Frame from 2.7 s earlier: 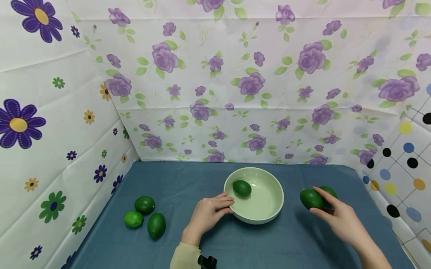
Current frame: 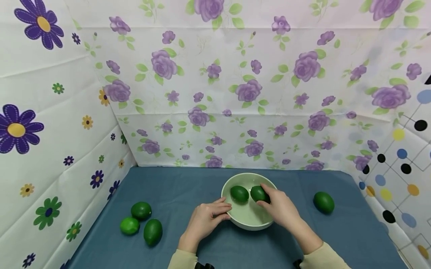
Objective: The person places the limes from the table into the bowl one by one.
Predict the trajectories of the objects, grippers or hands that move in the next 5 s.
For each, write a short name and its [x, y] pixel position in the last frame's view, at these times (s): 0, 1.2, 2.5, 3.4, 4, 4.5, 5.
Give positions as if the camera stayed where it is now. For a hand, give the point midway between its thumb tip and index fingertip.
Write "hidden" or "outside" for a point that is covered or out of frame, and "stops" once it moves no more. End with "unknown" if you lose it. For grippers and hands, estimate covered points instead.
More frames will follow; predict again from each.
dark green lime: [260, 194] [256, 190] stops

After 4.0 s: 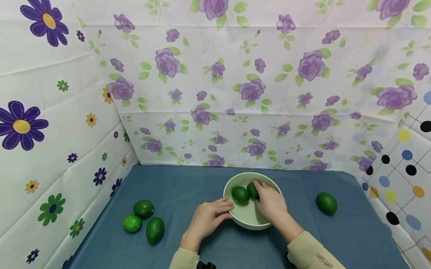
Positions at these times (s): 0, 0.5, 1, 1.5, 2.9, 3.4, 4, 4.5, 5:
right hand: [251, 188] [251, 188] [252, 188] [255, 190] [316, 191] [320, 193] stops

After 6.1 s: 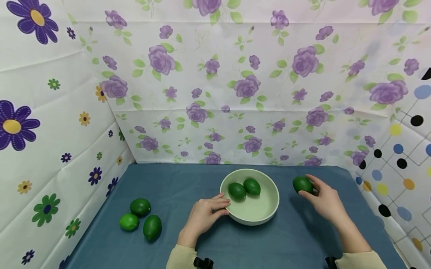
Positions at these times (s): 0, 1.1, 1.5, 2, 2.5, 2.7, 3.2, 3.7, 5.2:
dark green lime: [303, 185] [266, 188] [257, 193] [253, 197] [251, 198] [250, 198] [247, 201] [238, 208] [235, 204]
right hand: [296, 181] [261, 185] [254, 190] [248, 193] [246, 194] [244, 194] [242, 197] [241, 202] [250, 196]

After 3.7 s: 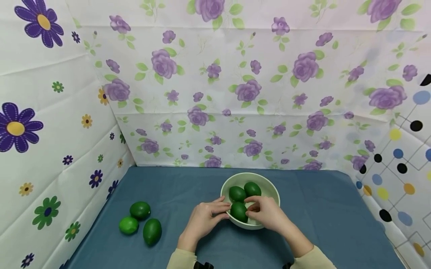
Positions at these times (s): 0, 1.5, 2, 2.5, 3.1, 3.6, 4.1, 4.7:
left hand: [229, 209] [229, 209] [229, 209] [229, 209] [229, 209] [228, 209] [209, 210] [171, 213]
right hand: [241, 205] [251, 199] [270, 200] [272, 208] stops

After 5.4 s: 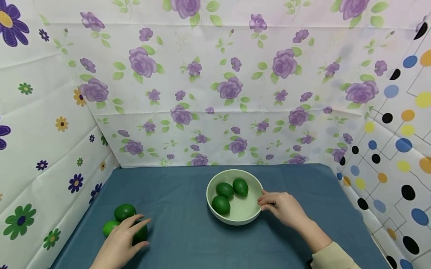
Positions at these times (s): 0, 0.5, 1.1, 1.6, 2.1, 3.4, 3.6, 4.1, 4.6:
dark green lime: [139, 233] [139, 234] [139, 234] [138, 234] [139, 233] [159, 223] [165, 220] [186, 214] [206, 212]
left hand: [151, 231] [147, 235] [146, 233] [145, 233] [145, 229] [162, 220] [168, 217] [188, 211] [208, 210]

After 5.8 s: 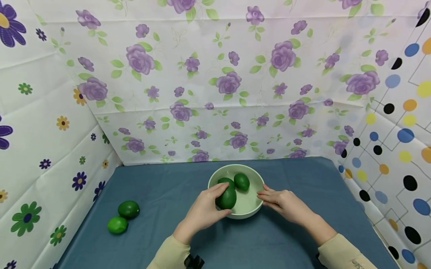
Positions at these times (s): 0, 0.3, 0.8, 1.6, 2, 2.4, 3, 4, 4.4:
dark green lime: [226, 197] [233, 197] [241, 197] [247, 199] [250, 199] [251, 198] stops
left hand: [228, 194] [235, 193] [242, 195] [248, 196] [249, 196] [250, 196] [247, 194] stops

